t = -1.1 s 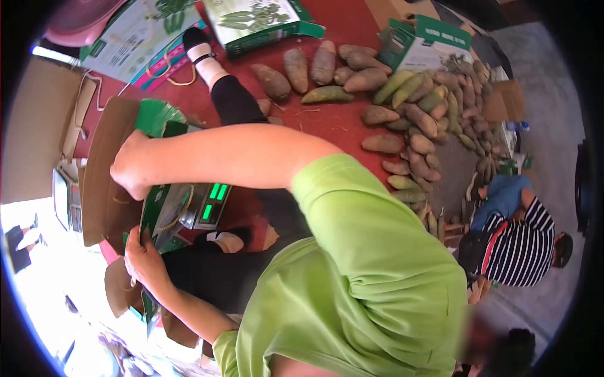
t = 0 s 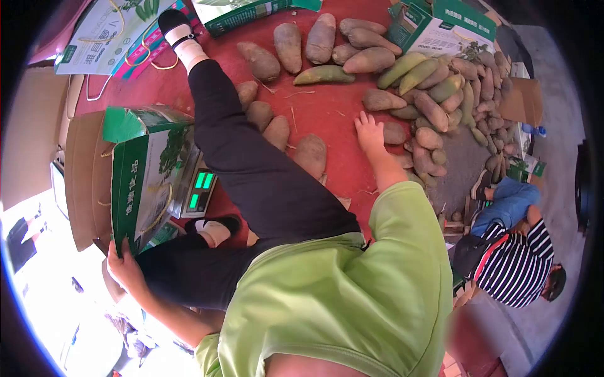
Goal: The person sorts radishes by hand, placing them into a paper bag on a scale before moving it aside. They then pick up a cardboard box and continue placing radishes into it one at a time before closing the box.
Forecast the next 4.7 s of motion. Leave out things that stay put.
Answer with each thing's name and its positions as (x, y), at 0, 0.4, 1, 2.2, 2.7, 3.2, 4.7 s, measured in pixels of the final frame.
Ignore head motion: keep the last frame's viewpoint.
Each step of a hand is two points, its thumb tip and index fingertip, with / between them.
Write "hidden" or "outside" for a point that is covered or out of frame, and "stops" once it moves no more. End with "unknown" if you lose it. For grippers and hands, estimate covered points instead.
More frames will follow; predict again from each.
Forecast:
green cardboard box with rope handles: (134, 179) (130, 180) (112, 196) (111, 202) (124, 186) (130, 171) (99, 201)
small brownish radish: (392, 133) (390, 139) (369, 133) hidden hidden hidden hidden
large pinkish-brown radish: (369, 60) (369, 60) (369, 60) (369, 60) (369, 60) (369, 60) (235, 45)
right hand: (362, 130)/(359, 119) (365, 135)/(366, 130) (370, 139)/(373, 120) (100, 214)/(94, 209) (241, 78)/(243, 68) (353, 64)/(367, 71) (239, 64)/(249, 23)

